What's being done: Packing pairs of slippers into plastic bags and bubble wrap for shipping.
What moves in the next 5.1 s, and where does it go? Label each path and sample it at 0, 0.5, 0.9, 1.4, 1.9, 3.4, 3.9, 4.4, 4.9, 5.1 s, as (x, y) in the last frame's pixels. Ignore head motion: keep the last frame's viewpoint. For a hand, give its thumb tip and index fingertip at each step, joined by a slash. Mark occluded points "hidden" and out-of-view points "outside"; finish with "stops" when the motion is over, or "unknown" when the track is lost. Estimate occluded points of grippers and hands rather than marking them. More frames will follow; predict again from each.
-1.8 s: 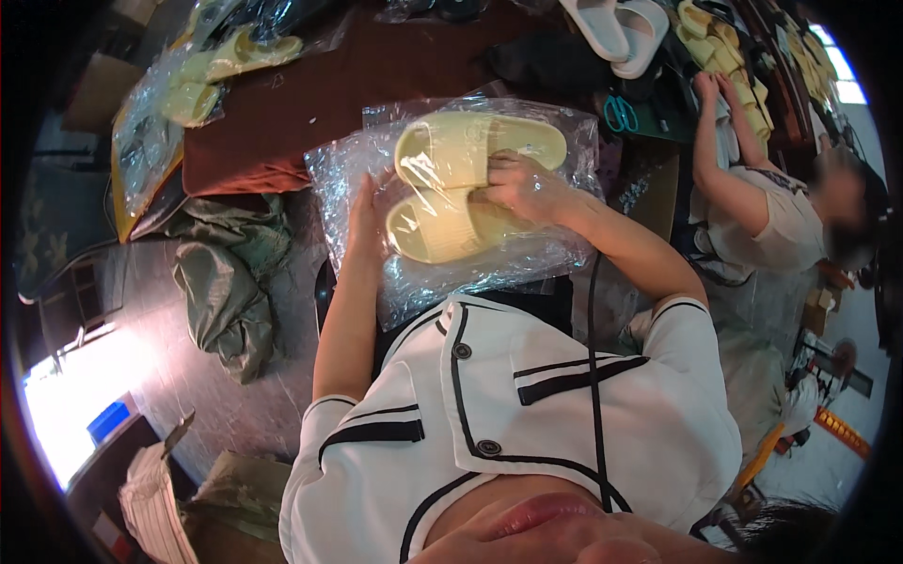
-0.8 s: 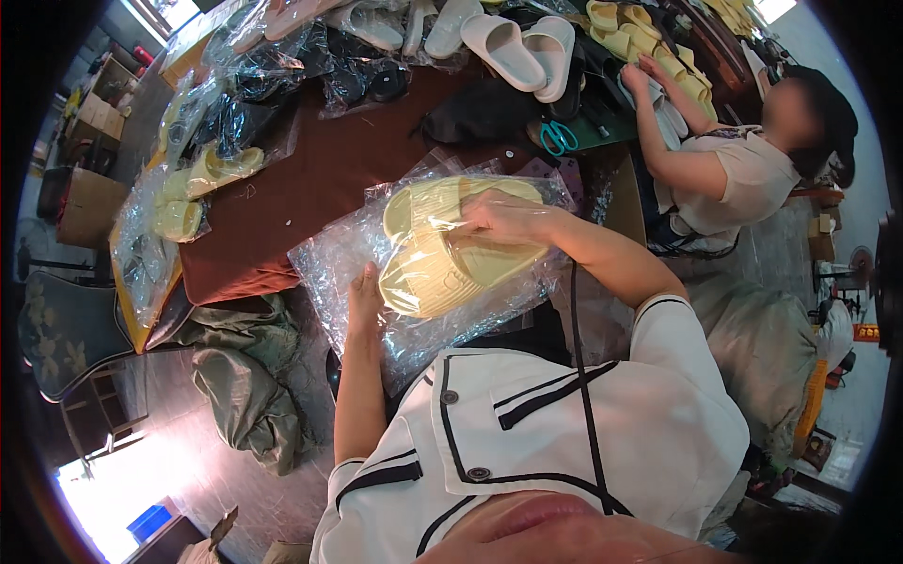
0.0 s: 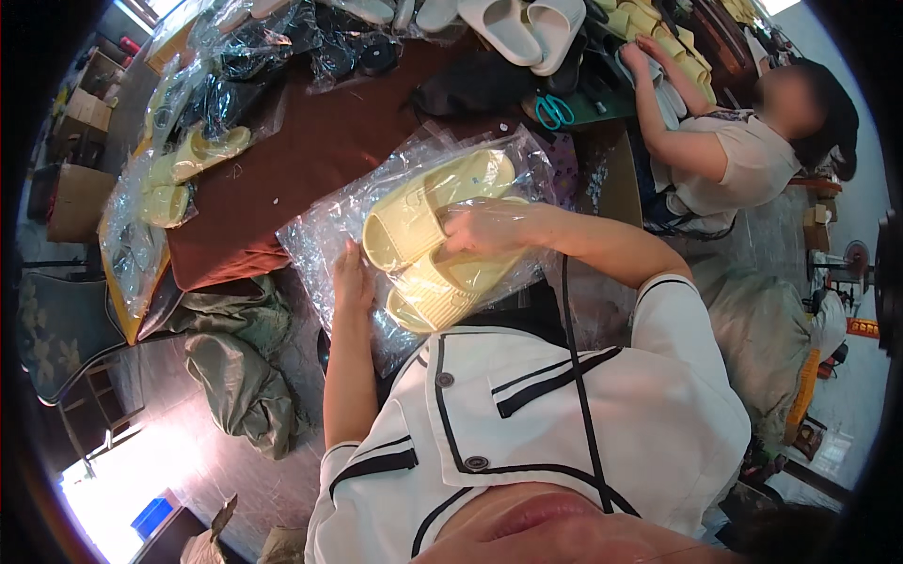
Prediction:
pair of yellow slippers: (440, 240) (498, 204) (554, 97) (532, 7) (500, 8) stops
stack of clear plastic bags: (402, 261) (402, 261) (402, 261) (402, 261) (394, 251) (406, 246) (405, 243) (399, 244) (326, 183) (281, 147)
clear plastic bag: (409, 243) (406, 247) (432, 229) (418, 220) (394, 245) hidden hidden hidden hidden hidden
left hand: (347, 240)/(370, 239) (341, 236)/(358, 244) (346, 240)/(365, 248) (321, 238)/(339, 251) (314, 256)/(297, 245) (311, 225)/(260, 203) (334, 247)/(291, 227) (313, 249)/(314, 245) (257, 234)/(248, 224) (220, 207)/(215, 200)
right hand: (459, 257)/(453, 252) (495, 236)/(486, 229) (565, 94)/(555, 87) (492, 10)/(484, 2) (511, 272)/(460, 249) (468, 281)/(438, 252) (479, 207)/(477, 166) (466, 199)/(461, 154) (410, 140)/(403, 90) (371, 99)/(370, 53)

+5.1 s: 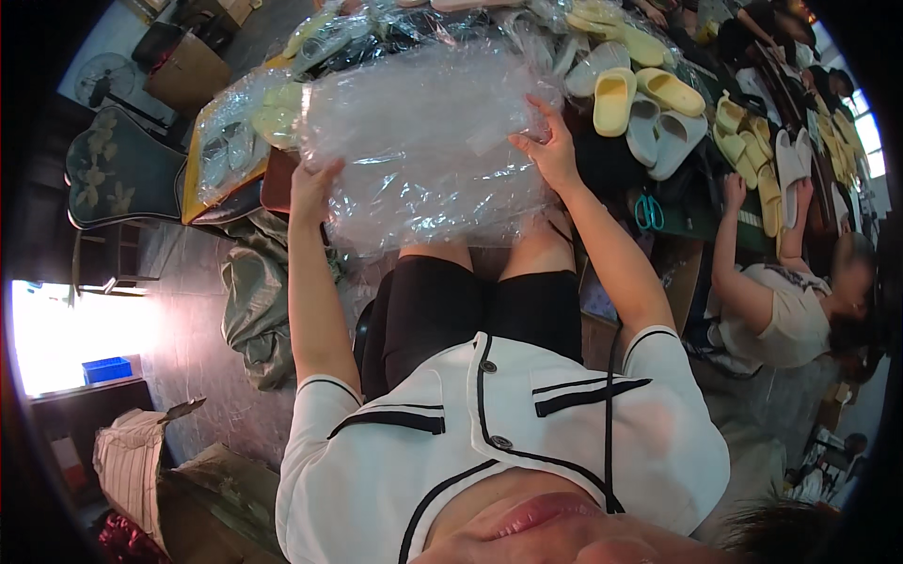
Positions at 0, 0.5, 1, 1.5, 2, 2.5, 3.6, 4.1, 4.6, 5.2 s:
stack of clear plastic bags: (427, 145) (442, 166) (454, 161) (453, 164) (453, 172) stops
pair of pink slippers: outside outside outside outside outside outside (523, 93) (477, 93) (450, 177) (439, 177)
clear plastic bag: outside outside outside outside outside outside (519, 93) (477, 89) (453, 176) (449, 178)
left hand: (339, 160)/(336, 151) (376, 165)/(364, 162) (370, 155)/(338, 129) (405, 180)/(404, 145) (409, 192)/(404, 156) (414, 169)/(412, 148) (417, 205)/(416, 172) (366, 129)/(375, 123) (389, 172)/(391, 167) (389, 184)/(391, 176)
right hand: (512, 138)/(526, 97) (510, 162)/(513, 123) (491, 212)/(478, 173) (487, 215)/(475, 180) (424, 58)/(431, 53) outside (556, 72)/(558, 75) (590, 51)/(569, 43) (516, 168)/(502, 159) (467, 170)/(450, 163)

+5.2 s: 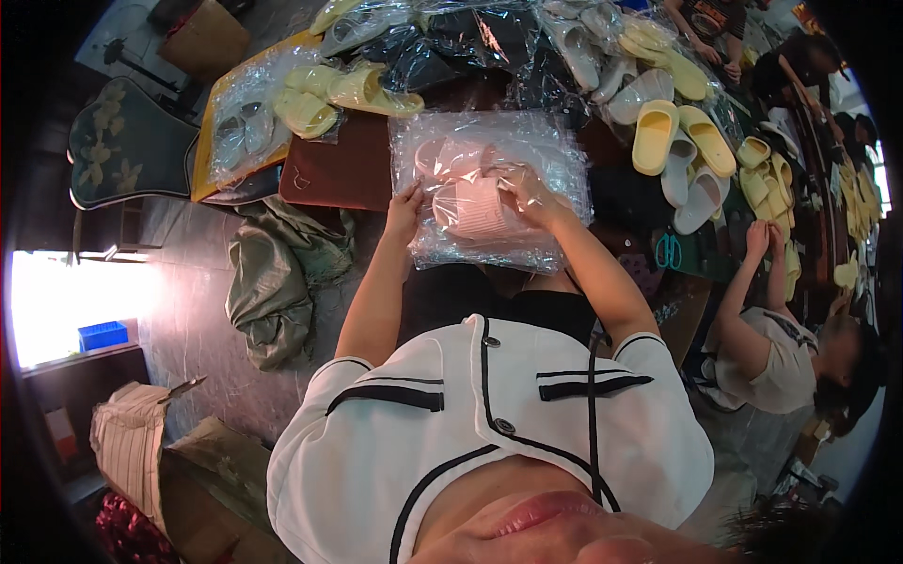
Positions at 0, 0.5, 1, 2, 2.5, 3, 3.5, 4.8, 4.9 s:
pair of pink slippers: (473, 190) (481, 200) (537, 186) (717, 170) stops
second pair of yellow slippers: (645, 38) (645, 38) (645, 38) (645, 38) (645, 38) (645, 38) (645, 38) (654, 52) (655, 61)
clear plastic bag: hidden hidden hidden hidden hidden hidden (653, 38) (660, 52) (660, 60)
left hand: (420, 189)/(421, 179) (423, 178)/(434, 178) (399, 182)/(415, 180) (433, 206)/(415, 174) (409, 242)/(407, 225) (422, 154)/(427, 136) (494, 171)/(500, 152) (492, 181)/(496, 167) (494, 179)/(496, 166)
right hand: (504, 193)/(488, 183) (490, 200)/(477, 187) (526, 200)/(527, 201) (564, 144)/(561, 111) (528, 193)/(511, 157) (524, 201)/(504, 166) (522, 205)/(504, 169) (725, 79)/(714, 69) (729, 81)/(717, 70)

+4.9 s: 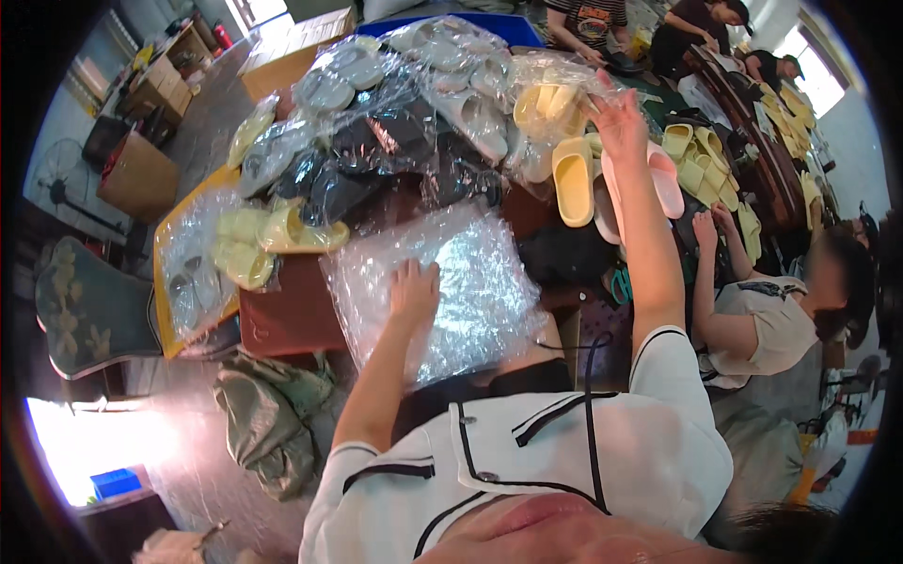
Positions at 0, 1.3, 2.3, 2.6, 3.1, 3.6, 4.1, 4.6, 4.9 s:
second pair of yellow slippers: (550, 109) (428, 283) (478, 260) (554, 197) (602, 206) stops
clear plastic bag: (556, 102) (423, 268) (418, 264) (430, 284) (432, 290) (435, 295) hidden hidden hidden
left hand: (435, 282)/(433, 268) (358, 284)/(381, 271) (340, 285)/(352, 292) (335, 317)/(344, 324) (352, 336)/(343, 318) (363, 289)/(322, 272) (329, 271)/(326, 264) (385, 376)/(387, 346) (361, 379)/(366, 356)
right hand: (630, 92)/(615, 86) (493, 279)/(464, 245) (525, 231)/(512, 206) (593, 190)/(591, 170) (500, 240)/(491, 212) (469, 321)/(444, 294) (462, 320)/(444, 294) unknown

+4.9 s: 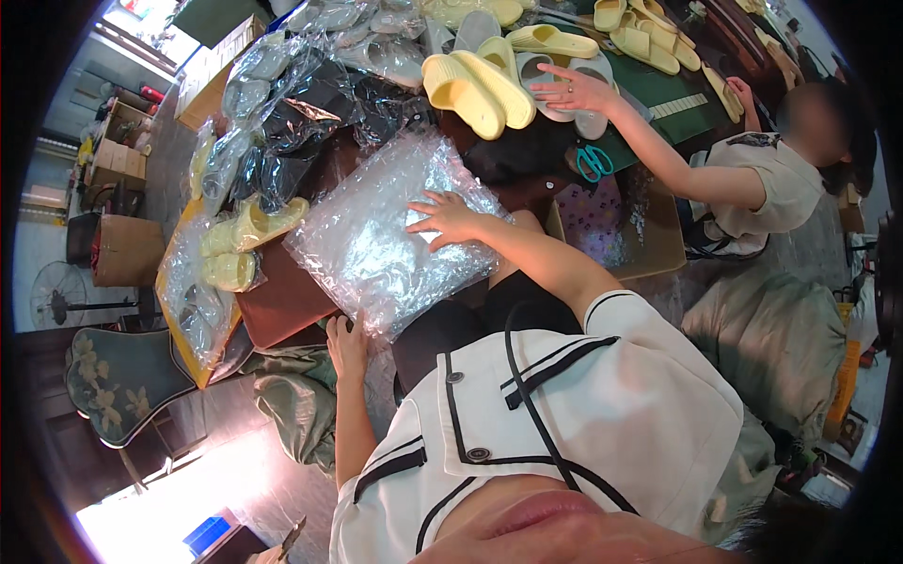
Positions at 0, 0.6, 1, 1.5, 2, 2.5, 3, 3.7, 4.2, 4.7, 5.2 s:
second pair of yellow slippers: (477, 93) (477, 93) (460, 102) (561, 57) (550, 71) stops
pair of light gray slippers: (384, 59) (384, 59) (384, 59) (384, 59) (384, 59) (384, 61) (390, 43) (399, 213) (407, 211) stops
clear plastic bag: hidden hidden hidden hidden (386, 61) (383, 61) (389, 49) (384, 222) stops
left hand: (362, 335)/(360, 312) (381, 262)/(375, 227) (392, 266)/(389, 227) (403, 266)/(390, 223) (400, 268)/(387, 227) (394, 265)/(388, 234) (401, 263)/(391, 230) (332, 249)/(348, 242) (357, 251)/(365, 248) stops
right hand: (435, 254)/(409, 234) (419, 214)/(410, 203) (466, 132)/(456, 124) (589, 82)/(584, 61) (466, 99)/(463, 85) (404, 94)/(410, 73) (417, 30)/(428, 21) (495, 209)/(475, 194) (471, 194)/(453, 173) (435, 164)/(436, 165) (434, 162)/(436, 152)

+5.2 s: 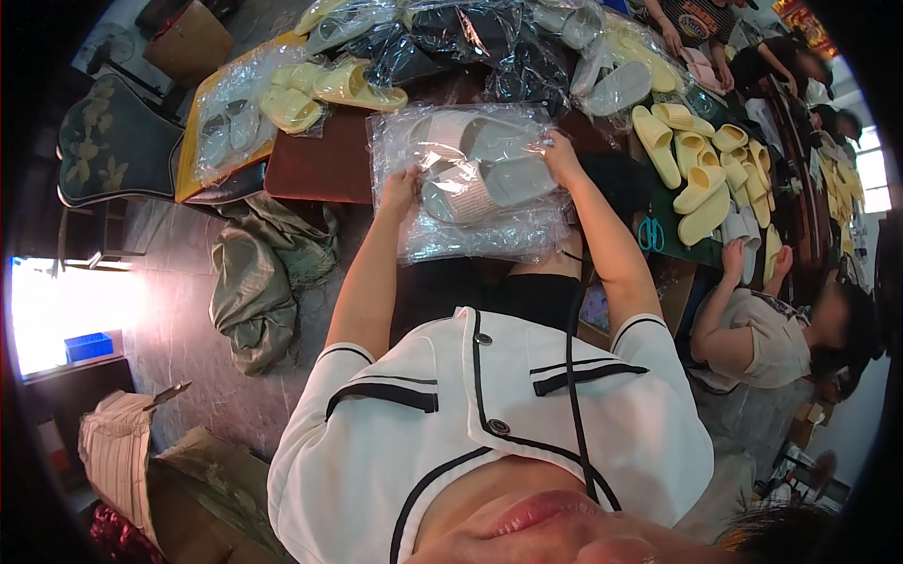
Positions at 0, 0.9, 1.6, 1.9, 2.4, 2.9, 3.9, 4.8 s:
pair of light gray slippers: (483, 165) (644, 159) (663, 137) stops
bagged pair of gray slippers: (611, 85) (611, 85) (611, 85) (611, 85) (611, 85) (611, 85) (578, 94) (471, 181)
left hand: (415, 164)/(424, 176) (407, 162)/(420, 170) (376, 179)/(377, 179) (373, 188)/(359, 152) (460, 178)/(460, 154) (455, 181)/(456, 159) (473, 177)/(461, 133) (398, 164)/(419, 169)
right hand: (530, 146)/(535, 140) (690, 185)/(689, 184) (516, 206)/(502, 170) (517, 247)/(498, 211) (511, 249)/(495, 213) (554, 124)/(564, 99) (659, 56)/(640, 48) (548, 162)/(544, 155)

